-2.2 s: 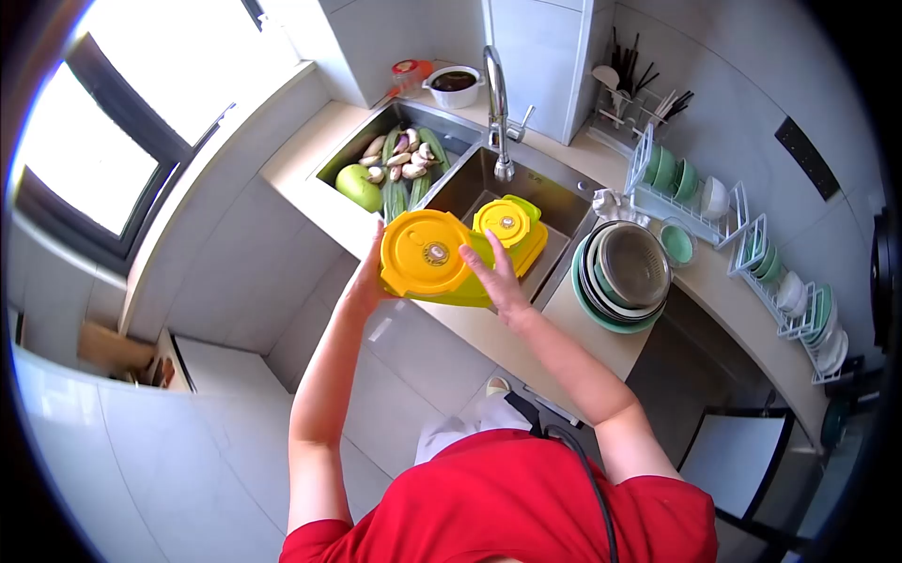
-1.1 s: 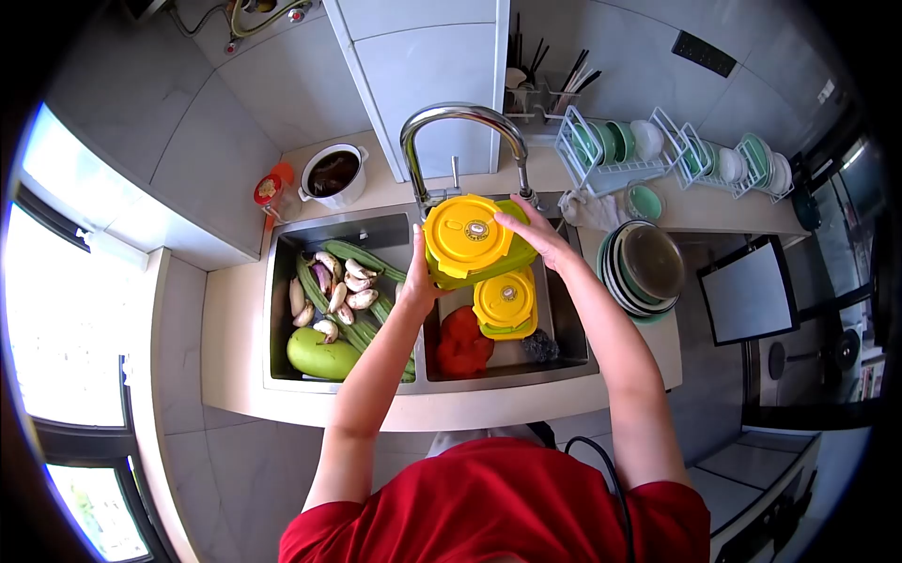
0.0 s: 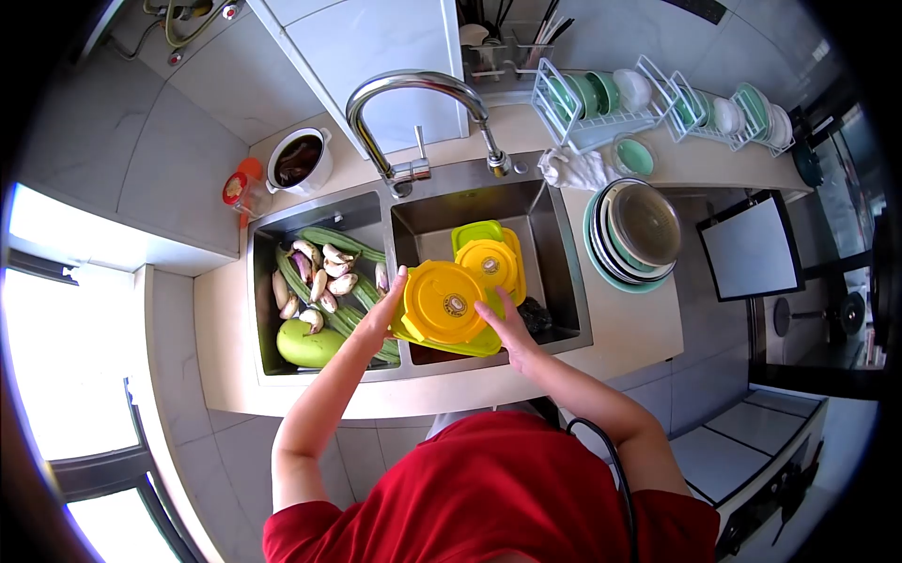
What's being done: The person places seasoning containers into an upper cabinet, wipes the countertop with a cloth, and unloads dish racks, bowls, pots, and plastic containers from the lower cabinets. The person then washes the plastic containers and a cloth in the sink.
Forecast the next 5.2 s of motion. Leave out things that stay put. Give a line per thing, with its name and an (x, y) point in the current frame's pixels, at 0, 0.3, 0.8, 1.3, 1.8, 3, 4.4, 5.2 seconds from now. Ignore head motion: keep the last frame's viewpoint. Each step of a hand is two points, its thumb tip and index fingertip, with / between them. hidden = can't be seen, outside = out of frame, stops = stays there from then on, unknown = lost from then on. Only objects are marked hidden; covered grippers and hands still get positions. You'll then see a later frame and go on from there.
large round yellow-lidded container: (445, 301) (453, 299) (465, 306) (455, 320) (461, 317) (478, 320) stops
small green-lidded rectangular container: (462, 336) (473, 335) (501, 317) (494, 316) (496, 315) (513, 313) stops
small round yellow-lidded container: (486, 266) (486, 266) (486, 266) (486, 266) (486, 266) (486, 266) (483, 230) (482, 230)
curved chrome faucet spout: (420, 80) (420, 80) (420, 80) (420, 80) (420, 80) (420, 80) (380, 149) (416, 116)
left hand: (399, 270)/(422, 286) (412, 268)/(434, 282) (419, 279)/(450, 282) (427, 296)/(453, 293) (443, 294)/(462, 285) (439, 288)/(442, 289) (431, 239)/(435, 227) (423, 157)/(414, 142)
right hand: (478, 307)/(497, 291) (488, 304)/(506, 287) (498, 307)/(521, 280) (487, 317)/(510, 284) (488, 313)/(508, 285) (512, 289)/(521, 276) (505, 237)/(511, 221) (504, 243)/(505, 230)

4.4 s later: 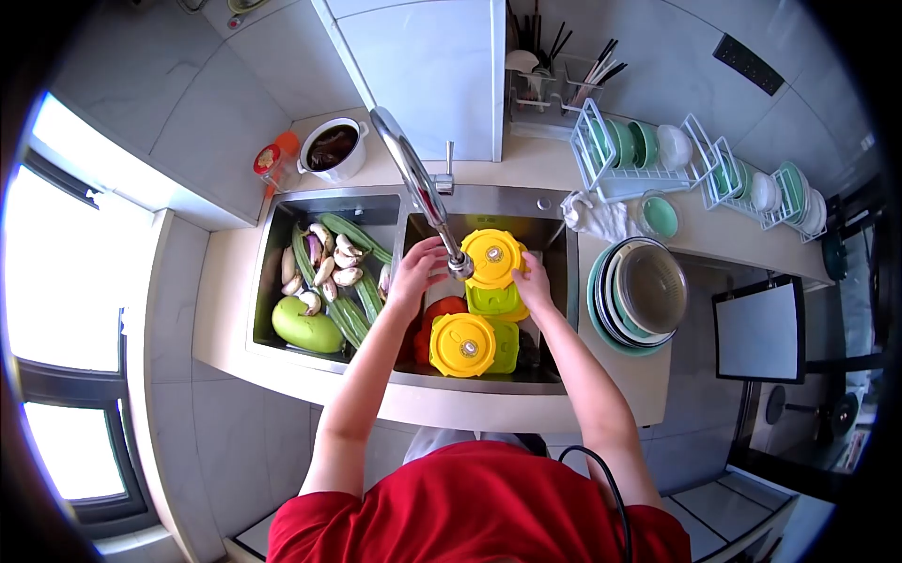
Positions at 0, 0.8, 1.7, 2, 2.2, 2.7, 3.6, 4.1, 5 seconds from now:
curved chrome faucet spout: (404, 158) (447, 131) stops
left hand: (435, 256)/(443, 245) (448, 173)/(443, 156) (467, 200)/(463, 178) (483, 261)/(463, 236) (482, 261)/(461, 239) (479, 266)/(461, 244) (461, 246)/(494, 251) (470, 250)/(493, 253) (471, 246)/(501, 252)
right hand: (512, 269)/(521, 254) (510, 274)/(514, 262) (511, 273)/(519, 258) (501, 278)/(519, 259) (498, 280)/(505, 262) (513, 271)/(520, 262) (511, 283)/(509, 282) (477, 280)/(494, 255) (507, 270)/(523, 258)

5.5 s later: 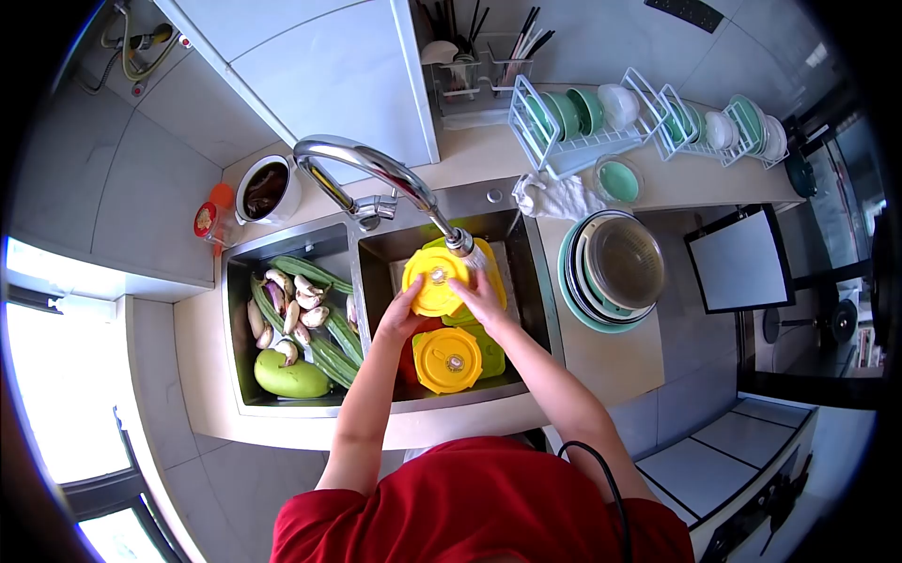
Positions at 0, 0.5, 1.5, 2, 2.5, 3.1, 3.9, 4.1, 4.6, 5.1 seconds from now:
small round yellow-lidded container: (435, 281) (401, 284) (411, 294) stops
white cloth: (555, 196) (555, 196) (462, 283) (457, 275) (465, 279) (471, 271) (481, 308) (487, 311) (489, 295) (488, 298)
left hand: (419, 277)/(434, 273) (388, 290)/(401, 284) (401, 298)/(410, 300) (435, 273)/(437, 259) (411, 186)/(402, 167) (447, 272)/(484, 271) (479, 272)/(510, 262) (509, 272)/(515, 249) (499, 262)/(501, 267) (493, 274)/(470, 279)
right hand: (452, 281)/(467, 262) (510, 245)/(521, 225) (490, 246)/(476, 246) (474, 258)/(463, 251) (481, 270)/(474, 261) (476, 291)/(477, 268) (503, 305)/(477, 316) (490, 313)/(476, 310) (473, 314)/(481, 309) (487, 325)/(496, 301)

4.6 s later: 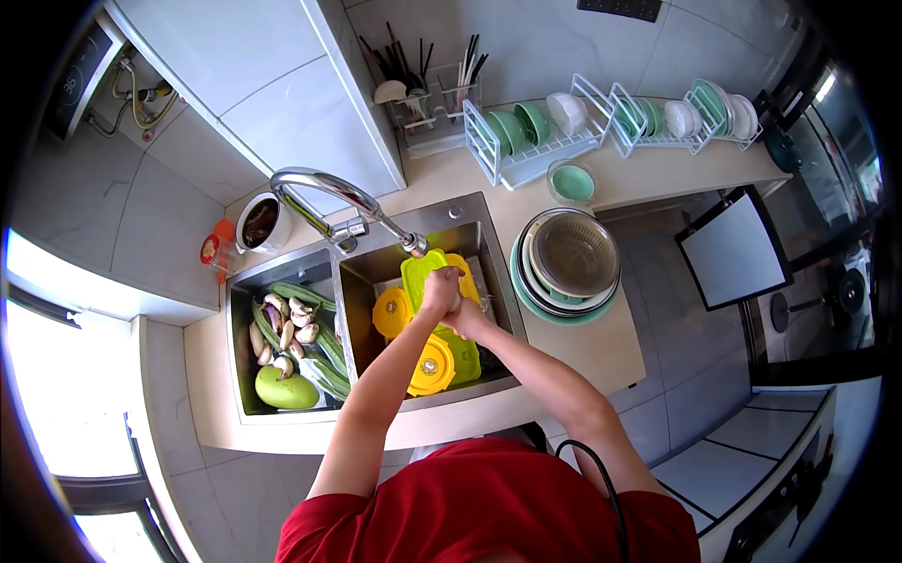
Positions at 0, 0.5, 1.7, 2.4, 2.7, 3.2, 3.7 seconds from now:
white cloth: (454, 301) (454, 305) (377, 321) (347, 355) (331, 412) (377, 415) (437, 368)
left hand: (457, 268)/(461, 274) (453, 280)/(435, 288) (355, 338)/(354, 330) (320, 331)/(317, 310) (342, 376)/(349, 350) (347, 398)/(362, 379) (402, 375)/(403, 360)
right hand: (434, 317)/(444, 313) (449, 327)/(458, 305) (424, 325)/(422, 310) (349, 366)/(343, 352) (334, 434)/(314, 418) (383, 381)/(383, 374) (462, 351)/(464, 332)

